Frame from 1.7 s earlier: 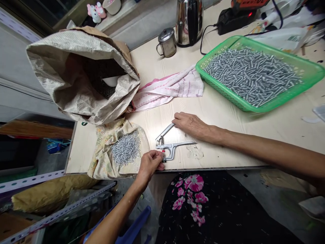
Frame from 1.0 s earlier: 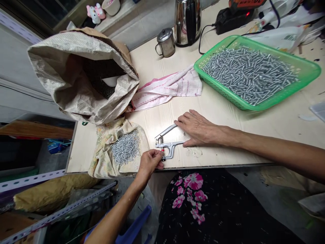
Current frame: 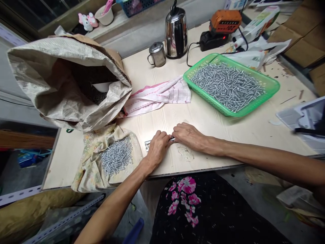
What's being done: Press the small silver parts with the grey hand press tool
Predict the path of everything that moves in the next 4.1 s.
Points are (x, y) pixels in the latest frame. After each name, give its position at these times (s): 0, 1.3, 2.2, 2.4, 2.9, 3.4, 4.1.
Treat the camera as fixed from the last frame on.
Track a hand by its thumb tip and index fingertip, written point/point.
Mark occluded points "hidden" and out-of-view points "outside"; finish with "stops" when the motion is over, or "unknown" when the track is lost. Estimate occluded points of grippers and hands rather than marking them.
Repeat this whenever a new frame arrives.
grey hand press tool: (171, 140) (154, 142) (159, 151) (159, 150) (158, 151) stops
small silver part: hidden hidden hidden (144, 157) (152, 159) (154, 162) (154, 163)
left hand: (173, 140)/(170, 143) (158, 177)/(159, 173) (132, 161)/(133, 161) (144, 159)/(144, 158) (153, 158)/(152, 160) (156, 161)/(152, 168) (156, 160)/(153, 166)
right hand: (173, 139)/(176, 139) (153, 159)/(157, 159) (170, 152)/(171, 151) (173, 146)/(173, 151) (172, 149)/(173, 154) (172, 149)/(173, 154) (171, 151)/(166, 137)

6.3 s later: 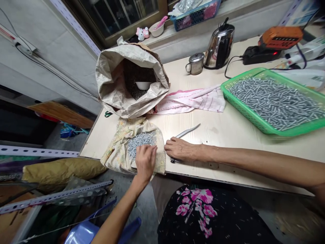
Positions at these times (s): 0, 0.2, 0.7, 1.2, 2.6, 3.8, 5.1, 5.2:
grey hand press tool: (178, 141) (180, 149) (180, 149) (182, 147) (184, 150) (192, 146) (183, 146) (183, 146)
small silver part: hidden hidden hidden (172, 152) (176, 159) hidden hidden hidden
left hand: (156, 150)/(157, 147) (153, 138)/(153, 140) (153, 137)/(154, 138) (173, 153)/(171, 154) (181, 159)/(175, 164) (191, 153)/(193, 137) (211, 174)/(204, 157) (211, 174)/(204, 157)
right hand: (169, 154)/(172, 155) (183, 131)/(178, 130) (208, 135)/(205, 133) (194, 149)/(195, 153) (195, 154)/(187, 134) (200, 154)/(196, 139) (180, 155)/(178, 155) (179, 160)/(176, 160)

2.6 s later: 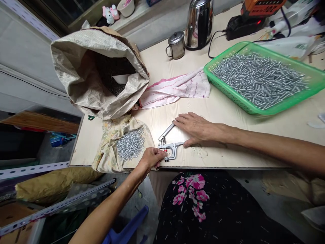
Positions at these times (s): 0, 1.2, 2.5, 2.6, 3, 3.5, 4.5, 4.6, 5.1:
grey hand press tool: (172, 144) (179, 139) (171, 141) (171, 140) (163, 146) (168, 151) (170, 150) stops
left hand: (170, 153)/(165, 159) (180, 146)/(180, 129) (200, 164)/(193, 147) (200, 164)/(193, 148) (185, 158)/(186, 147) (142, 139)/(143, 141) (166, 157)/(163, 158) (167, 157)/(164, 158) (167, 158)/(164, 162)
right hand: (184, 146)/(174, 126) (189, 145)/(183, 131) (169, 150)/(167, 150) (169, 155)/(166, 155) (164, 139)/(163, 141) (192, 128)/(190, 125) (186, 149)/(184, 154) stops

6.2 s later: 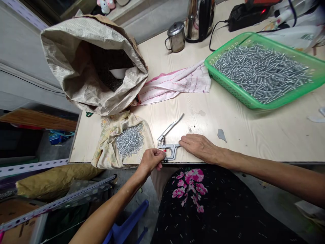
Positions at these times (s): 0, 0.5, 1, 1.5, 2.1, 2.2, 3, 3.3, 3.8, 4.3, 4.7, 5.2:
grey hand press tool: (171, 146) (171, 146) (171, 146) (178, 141) (181, 128) (181, 128) (169, 130) (167, 131) (169, 137) (168, 136) (165, 130) (170, 137)
left hand: (165, 154)/(165, 157) (166, 154)/(165, 158) (166, 154)/(165, 157) (182, 150)/(179, 134) (185, 129)/(182, 130) (184, 127)/(181, 129) (195, 162)/(194, 151) (140, 144)/(142, 140) (141, 138)/(142, 138) (157, 145)/(157, 148) (161, 144)/(161, 143) (162, 142)/(160, 144)
right hand: (185, 145)/(184, 149) (183, 145)/(174, 123) (185, 146)/(177, 129) (186, 147)/(177, 129) (183, 128)/(188, 128) (182, 127)/(188, 128) (165, 141)/(166, 142) (159, 144)/(162, 146) (234, 79)/(234, 65) (167, 142)/(163, 139) (163, 142)/(157, 142) (186, 137)/(187, 141)

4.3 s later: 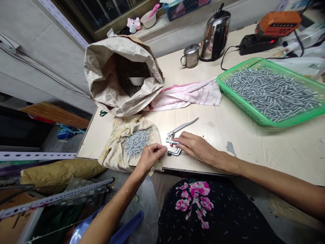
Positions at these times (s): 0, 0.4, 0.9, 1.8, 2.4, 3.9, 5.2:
left hand: (167, 149)/(165, 152) (171, 148)/(170, 148) (171, 147)/(168, 149) (175, 151)/(170, 154) (174, 151)/(169, 155) (208, 162)/(205, 146) (153, 143)/(154, 145)
right hand: (177, 146)/(173, 144) (173, 146)/(167, 146) (195, 145)/(195, 150) (192, 146)/(193, 147) (192, 146)/(188, 131) (187, 124)/(188, 124) (192, 147)/(190, 145)

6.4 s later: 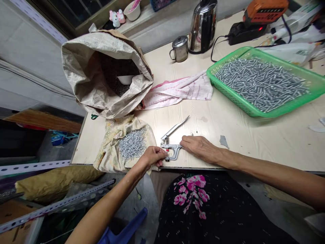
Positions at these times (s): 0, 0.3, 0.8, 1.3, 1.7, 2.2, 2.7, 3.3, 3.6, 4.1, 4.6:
right hand: (185, 145)/(186, 150) (185, 144)/(186, 150) (187, 145)/(185, 151) (187, 146)/(185, 151) (188, 146)/(184, 150) (185, 147)/(185, 150) (185, 148)/(179, 131) (184, 150)/(178, 133) (183, 152)/(179, 137) (186, 154)/(179, 131) (183, 140)/(181, 132)

